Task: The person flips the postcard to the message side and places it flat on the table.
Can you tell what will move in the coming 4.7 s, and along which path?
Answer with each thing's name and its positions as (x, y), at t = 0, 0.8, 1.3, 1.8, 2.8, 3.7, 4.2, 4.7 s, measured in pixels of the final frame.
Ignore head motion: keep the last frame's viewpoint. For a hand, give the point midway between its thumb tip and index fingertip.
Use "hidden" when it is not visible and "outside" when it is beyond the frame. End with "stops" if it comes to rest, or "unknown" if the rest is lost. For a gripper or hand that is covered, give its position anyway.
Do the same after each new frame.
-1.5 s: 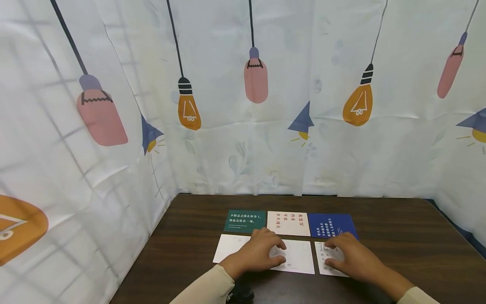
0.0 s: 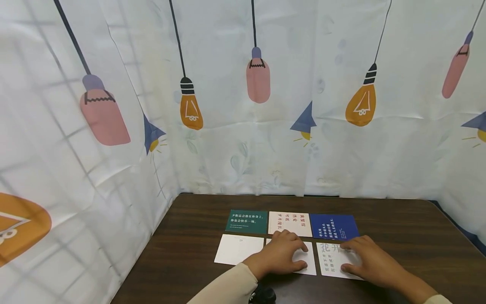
left hand: (301, 263) (310, 261) (312, 258) (314, 257) (314, 258) (315, 255) (315, 251) (313, 245)
right hand: (335, 263) (342, 264) (346, 263) (353, 262) (355, 262) (357, 260) (360, 254) (364, 251)

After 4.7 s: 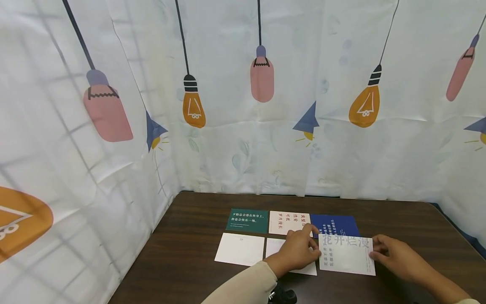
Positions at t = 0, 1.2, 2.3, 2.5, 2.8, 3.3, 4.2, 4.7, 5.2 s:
left hand: (314, 245) (315, 251) (318, 258) (318, 260) (318, 262) stops
right hand: (365, 252) (369, 255) (368, 258) (366, 260) (365, 266) (366, 270) (364, 272) (367, 274) (367, 275)

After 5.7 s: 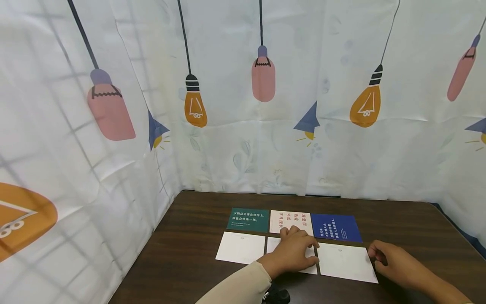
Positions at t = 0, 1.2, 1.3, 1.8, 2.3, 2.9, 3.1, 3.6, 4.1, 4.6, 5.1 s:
left hand: (313, 258) (284, 243) (281, 241) (267, 237) (257, 234) (245, 230) (242, 229) (235, 224) (227, 220) (223, 217) (224, 216)
right hand: (369, 265) (336, 247) (333, 245) (322, 240) (313, 235) (303, 230) (301, 229) (293, 226) (287, 224) (281, 223) (274, 222)

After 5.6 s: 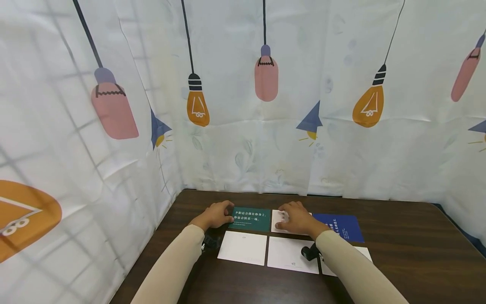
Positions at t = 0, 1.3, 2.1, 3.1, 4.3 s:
right hand: (270, 220) (261, 220) (260, 221) (261, 215) (262, 219)

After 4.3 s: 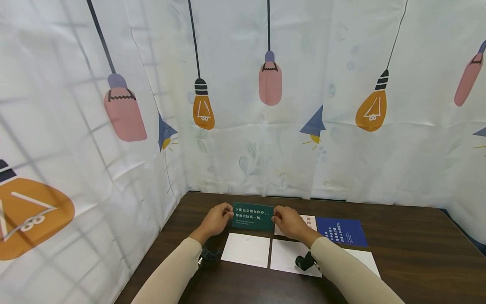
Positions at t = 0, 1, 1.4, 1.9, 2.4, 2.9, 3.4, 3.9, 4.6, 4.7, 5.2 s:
right hand: (266, 221) (265, 222) (265, 223) (265, 223) (265, 223) (263, 226) stops

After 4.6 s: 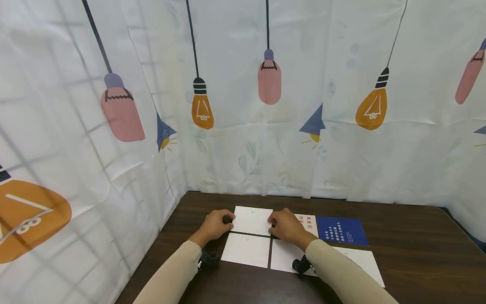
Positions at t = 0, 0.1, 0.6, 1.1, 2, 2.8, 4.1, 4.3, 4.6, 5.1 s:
left hand: (226, 225) (226, 224) (226, 224) (226, 224) (232, 221) (246, 223) (261, 223) (263, 223) (265, 222) (269, 221)
right hand: (262, 230) (262, 230) (262, 230) (263, 229) (275, 228) (285, 226) (304, 226) stops

